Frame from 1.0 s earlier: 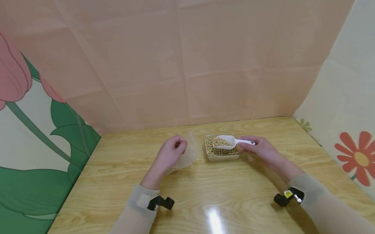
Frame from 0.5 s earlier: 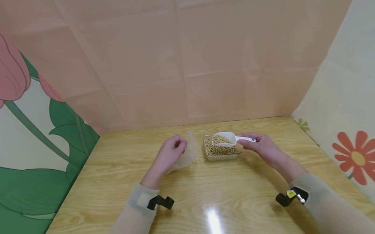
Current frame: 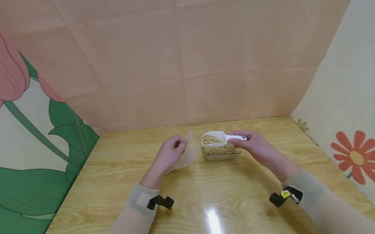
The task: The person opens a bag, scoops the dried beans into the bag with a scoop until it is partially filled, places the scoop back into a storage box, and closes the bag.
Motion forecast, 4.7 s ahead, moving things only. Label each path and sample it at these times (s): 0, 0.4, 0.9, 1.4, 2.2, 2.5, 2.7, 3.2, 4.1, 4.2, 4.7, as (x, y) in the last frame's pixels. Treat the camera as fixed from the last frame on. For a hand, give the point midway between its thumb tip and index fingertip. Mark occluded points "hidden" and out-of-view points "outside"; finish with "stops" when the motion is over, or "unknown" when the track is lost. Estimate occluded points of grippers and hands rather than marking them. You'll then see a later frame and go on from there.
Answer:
white plastic scoop: (220, 138) (211, 139) (205, 141) (205, 143) (207, 144) (207, 144) (207, 143) (208, 141) (233, 137) (235, 137) (240, 135)
right hand: (235, 139) (227, 140) (220, 141) (220, 141) (221, 143) (221, 143) (221, 143) (223, 140) (248, 136) (249, 136) (253, 134)

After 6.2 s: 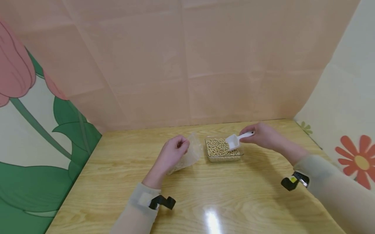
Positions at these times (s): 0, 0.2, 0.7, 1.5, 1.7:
white plastic scoop: (236, 141) (235, 142) (232, 144) stops
right hand: (246, 139) (246, 140) (243, 143) stops

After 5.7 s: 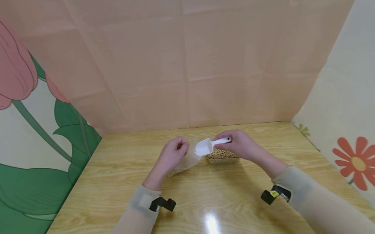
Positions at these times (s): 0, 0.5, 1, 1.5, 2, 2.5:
white plastic scoop: (208, 146) (209, 146) (216, 139) (232, 140) (238, 143) (236, 145)
right hand: (222, 145) (222, 144) (231, 138) (247, 138) (250, 141) (248, 142)

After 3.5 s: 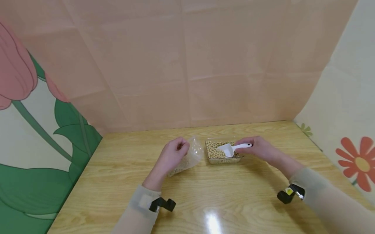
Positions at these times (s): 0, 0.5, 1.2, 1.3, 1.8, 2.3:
white plastic scoop: (231, 150) (230, 150) (228, 149) (228, 149) (229, 144) (230, 141)

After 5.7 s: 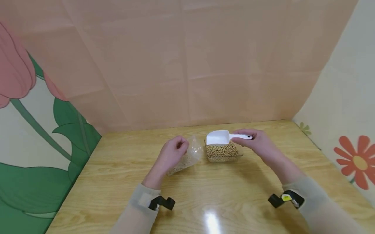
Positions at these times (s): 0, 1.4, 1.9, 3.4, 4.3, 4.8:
white plastic scoop: (224, 137) (234, 142) (229, 144) (226, 144) (228, 140) (223, 139)
right hand: (239, 137) (245, 141) (240, 144) (240, 145) (245, 141) (238, 139)

